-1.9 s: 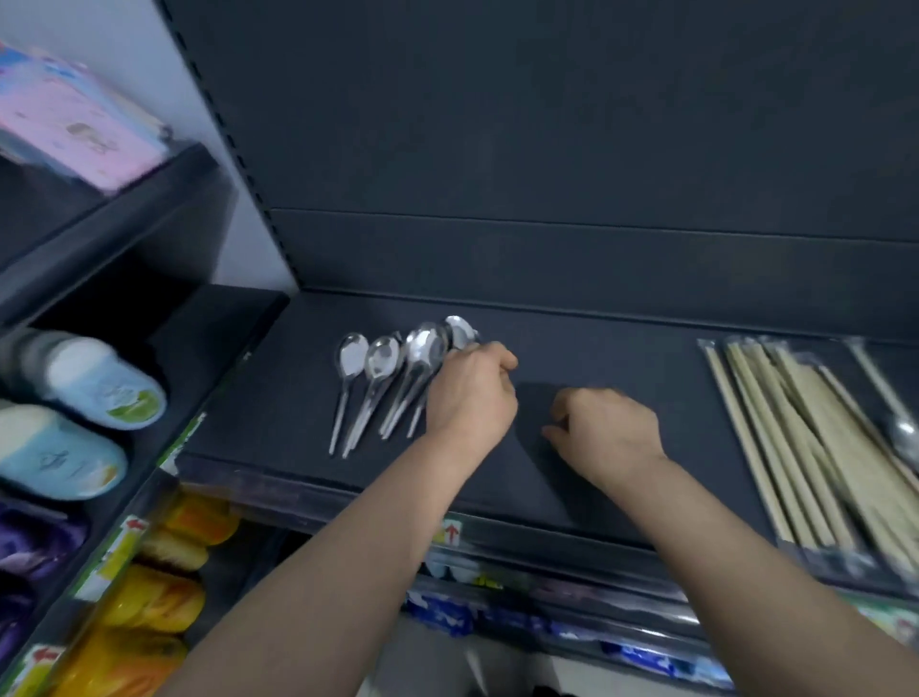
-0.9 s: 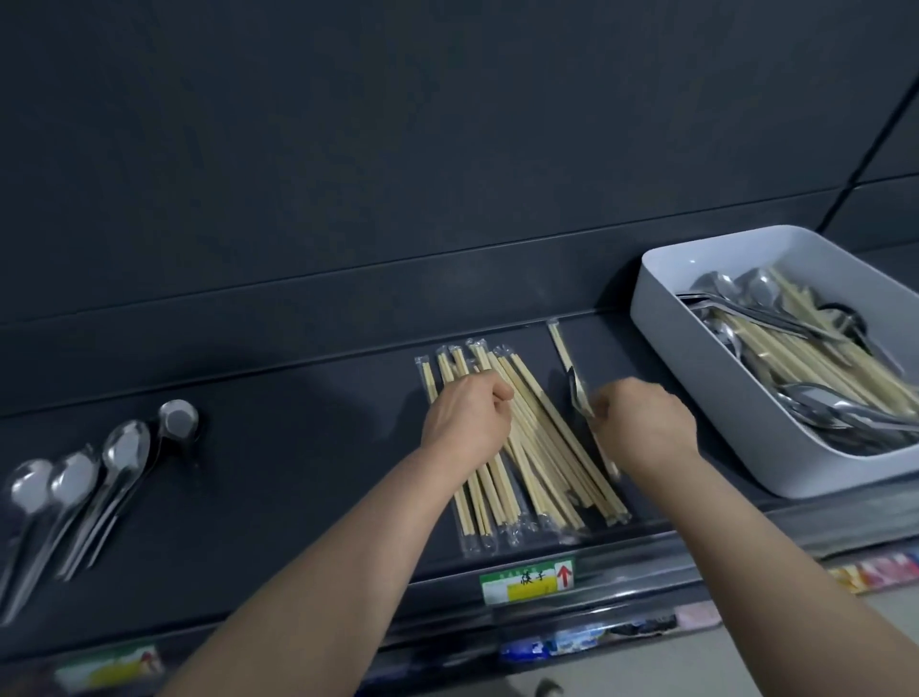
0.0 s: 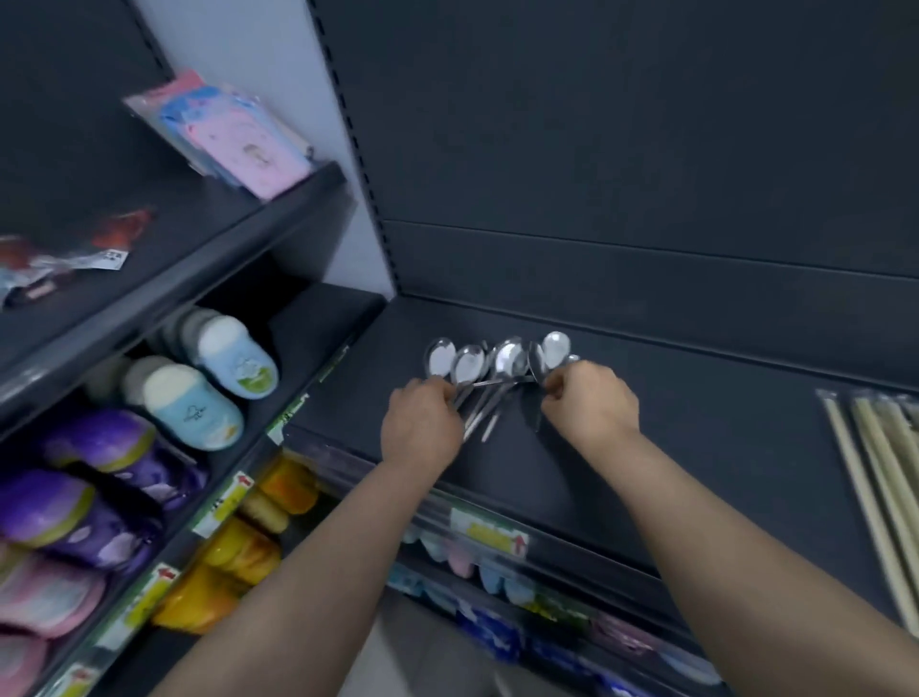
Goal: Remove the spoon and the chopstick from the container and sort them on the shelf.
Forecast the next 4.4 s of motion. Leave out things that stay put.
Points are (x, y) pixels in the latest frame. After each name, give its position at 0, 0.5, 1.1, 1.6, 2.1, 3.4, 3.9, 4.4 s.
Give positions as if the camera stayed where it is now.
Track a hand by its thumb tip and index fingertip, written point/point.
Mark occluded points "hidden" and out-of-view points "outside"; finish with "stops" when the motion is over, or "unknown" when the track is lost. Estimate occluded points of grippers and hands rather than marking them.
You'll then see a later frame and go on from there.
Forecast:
metal spoon: (520, 378) (475, 377) hidden hidden hidden hidden hidden hidden
metal spoon: hidden hidden hidden hidden hidden outside outside (861, 556)
left hand: (441, 401)/(450, 390) (429, 391)/(446, 369) (649, 435)/(660, 426) outside outside outside outside (851, 591)/(851, 580)
right hand: (559, 394)/(545, 393) (530, 389)/(513, 365) (724, 484)/(710, 467) outside outside outside outside outside

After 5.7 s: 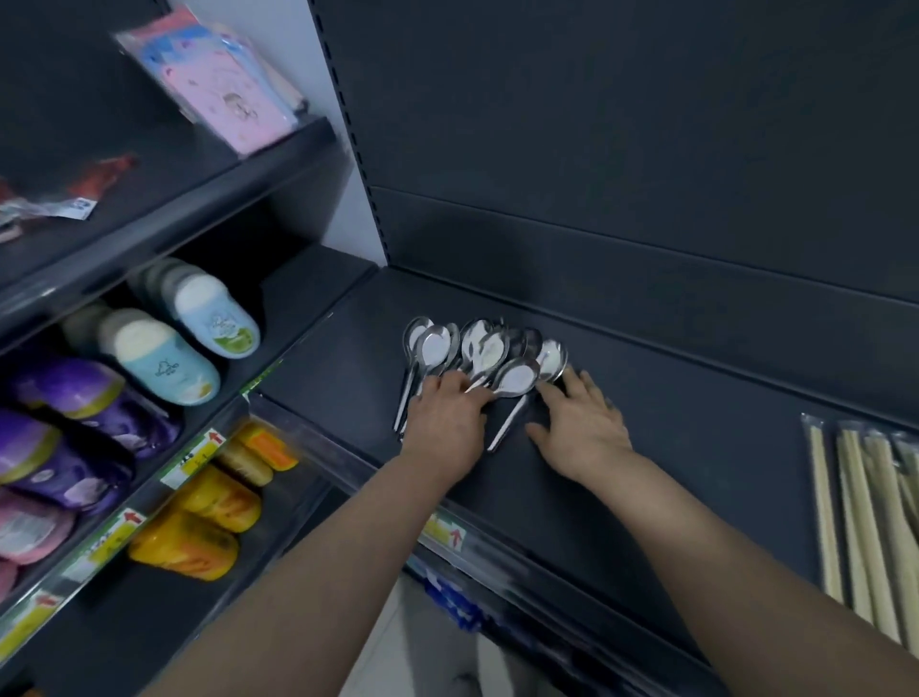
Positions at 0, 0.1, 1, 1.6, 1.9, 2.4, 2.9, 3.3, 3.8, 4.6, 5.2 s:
bunch of metal spoons: hidden hidden hidden hidden hidden outside outside outside outside (609, 441) (499, 399)
curved metal spoon: hidden hidden hidden hidden hidden outside outside outside outside (704, 423) (552, 388)
left hand: (480, 410)/(492, 386) (468, 405)/(483, 384) outside outside outside outside outside outside outside (619, 462)/(595, 431) (504, 408)/(469, 355)
right hand: (529, 422)/(539, 370) (522, 418)/(528, 369) outside unknown

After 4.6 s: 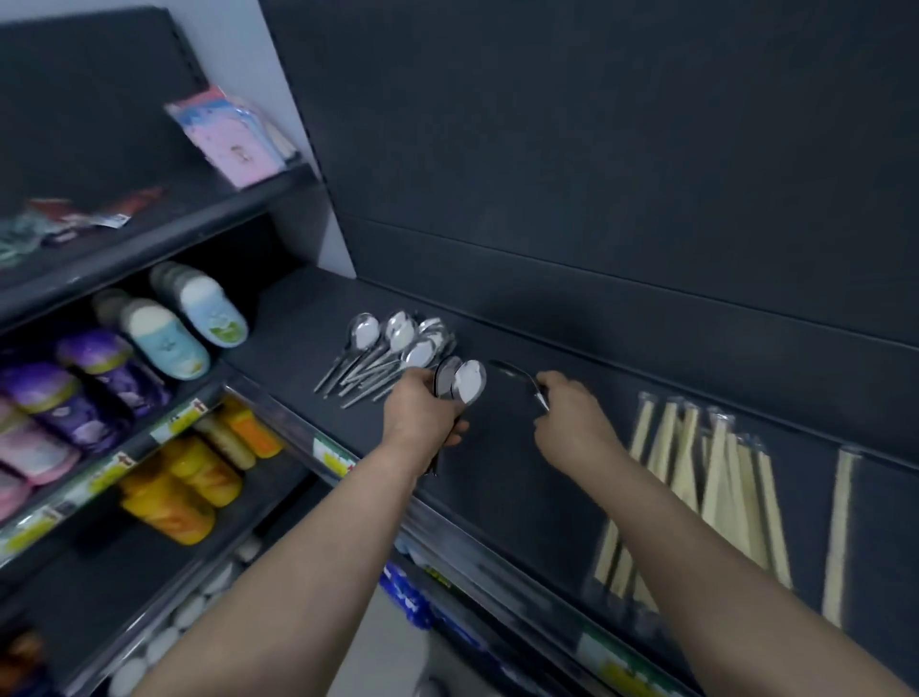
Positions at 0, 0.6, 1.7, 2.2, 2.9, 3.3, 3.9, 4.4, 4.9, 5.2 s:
bunch of metal spoons: (455, 391) (404, 373) hidden hidden hidden hidden hidden hidden hidden hidden
curved metal spoon: (528, 381) (443, 364) (450, 382) (450, 382) (450, 382) (450, 382) (450, 382) (450, 382) hidden hidden
small metal spoon: hidden hidden hidden hidden outside outside outside (467, 473) (418, 408) (422, 362)
metal soup spoon: outside outside outside outside outside outside outside (540, 501) (479, 411) (463, 374)
left hand: (460, 406)/(447, 384) (406, 379)/(387, 339) outside outside outside outside outside (431, 520)/(451, 483) (387, 433)/(407, 410) (403, 390)/(415, 374)
right hand: (545, 415)/(536, 380) (405, 389)/(411, 378) outside outside outside outside outside (542, 532)/(546, 540) (477, 433)/(475, 442) (456, 387)/(466, 391)

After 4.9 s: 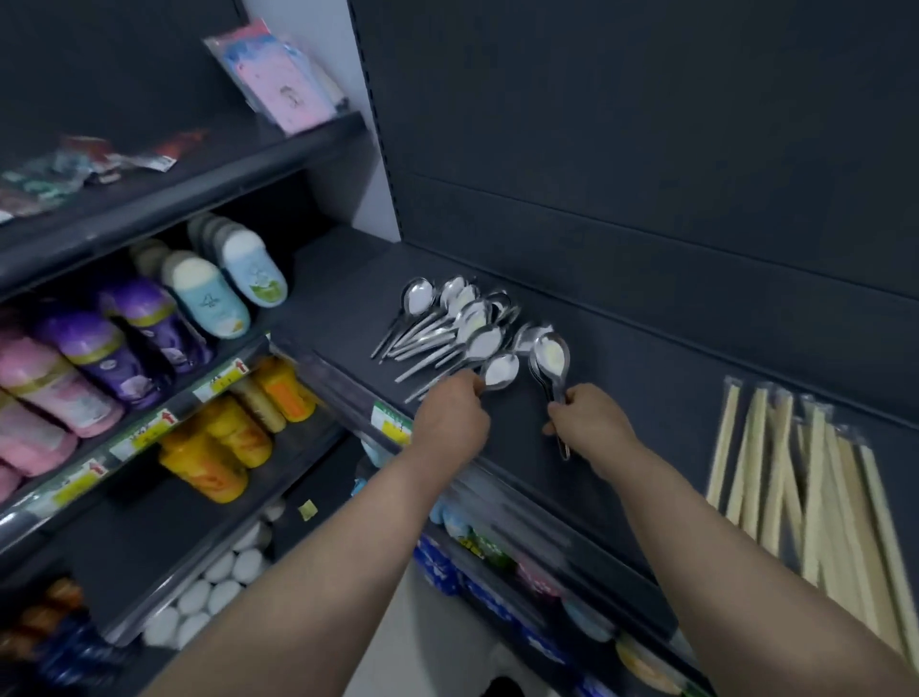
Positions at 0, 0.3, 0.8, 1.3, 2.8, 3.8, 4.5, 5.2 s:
small metal spoon: (490, 378) (486, 331) (486, 327) (449, 333) stops
metal soup spoon: (556, 385) (531, 345) (516, 331) stops
wrapped wooden chopsticks: hidden hidden hidden hidden outside (866, 533) hidden hidden
left hand: (463, 402)/(480, 379) (469, 359)/(479, 343) (474, 334)/(479, 325) (618, 394)/(636, 393) outside (906, 513)/(864, 507) outside outside
right hand: (554, 407)/(551, 417) (526, 359)/(533, 364) (497, 334)/(523, 341) (677, 455)/(667, 449) outside outside outside outside

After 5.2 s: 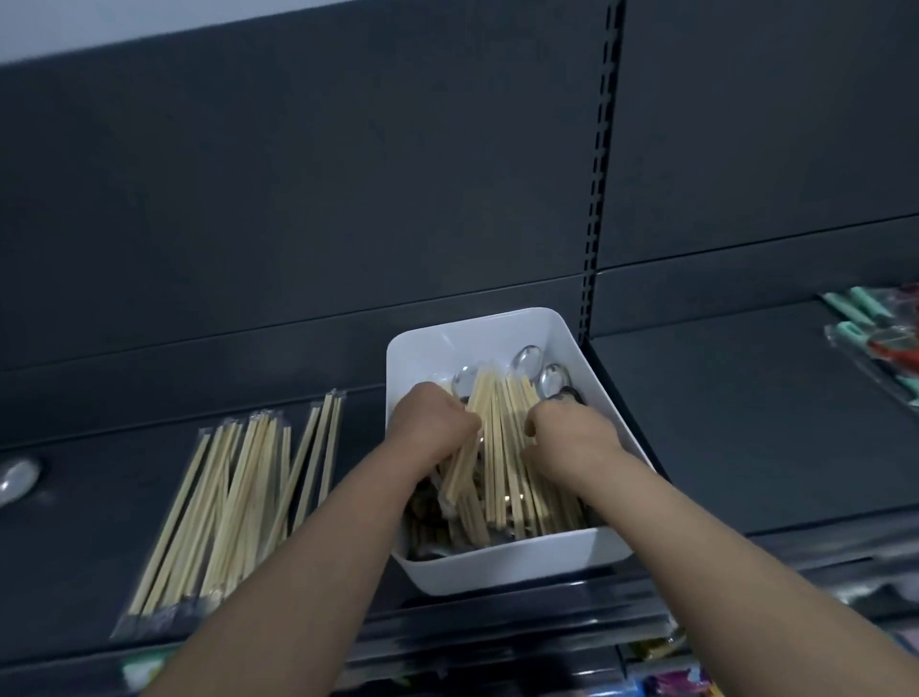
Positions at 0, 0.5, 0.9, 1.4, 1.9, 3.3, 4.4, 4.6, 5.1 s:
wrapped wooden chopsticks: (467, 443) (452, 393) (314, 399) (219, 504) hidden hidden hidden hidden hidden
wrapped wooden chopsticks: (534, 446) (525, 423) (420, 360) (271, 498) hidden hidden hidden hidden hidden
left hand: (463, 426)/(458, 432) (455, 405)/(468, 402) (317, 402)/(325, 387) (208, 493)/(213, 470) (325, 409)/(348, 398) (499, 440)/(487, 431) (269, 451)/(280, 443) (358, 408)/(370, 400) (513, 447)/(505, 439)
right hand: (538, 439)/(534, 429) (532, 423)/(528, 407) (426, 383)/(430, 380) (268, 486)/(280, 483) (380, 422)/(372, 420) (571, 432)/(569, 425) (325, 450)/(323, 444) (412, 425)/(409, 413) (582, 438)/(554, 429)

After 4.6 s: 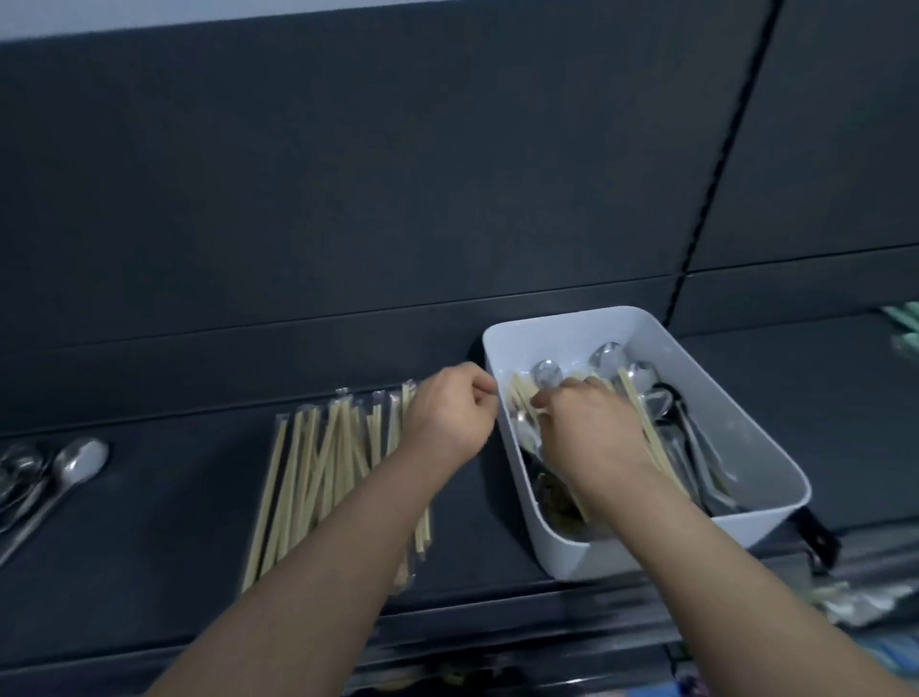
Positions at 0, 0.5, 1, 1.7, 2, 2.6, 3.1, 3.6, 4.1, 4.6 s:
wrapped wooden chopsticks: hidden (616, 444) (592, 412) (597, 389) (456, 398) (394, 460) (394, 460) (394, 460) hidden hidden
wrapped wooden chopsticks: hidden (671, 436) (637, 437) (657, 364) (504, 383) hidden hidden hidden hidden hidden
long metal spoon: (547, 378) (547, 378) (547, 378) (547, 378) (547, 378) (547, 378) (547, 378) (550, 382) (555, 358) (522, 337)
metal soup spoon: hidden hidden hidden hidden hidden (586, 434) (586, 434) (586, 434) (587, 424) (575, 380)
left hand: (487, 392)/(495, 385) (622, 439)/(610, 431) (603, 422)/(588, 418) (613, 389)/(608, 393) (465, 393)/(467, 399) (362, 428)/(374, 418) (536, 392)/(552, 396) (565, 407)/(561, 405) (546, 384)/(549, 396) (501, 357)/(505, 384)
right hand: (546, 411)/(534, 399) (703, 430)/(667, 422) (651, 436)/(642, 423) (675, 372)/(657, 363) (520, 379)/(502, 365) (433, 429)/(409, 422) (654, 422)/(618, 412) (662, 433)/(634, 428) (585, 468)/(591, 466) (582, 403)/(580, 389)

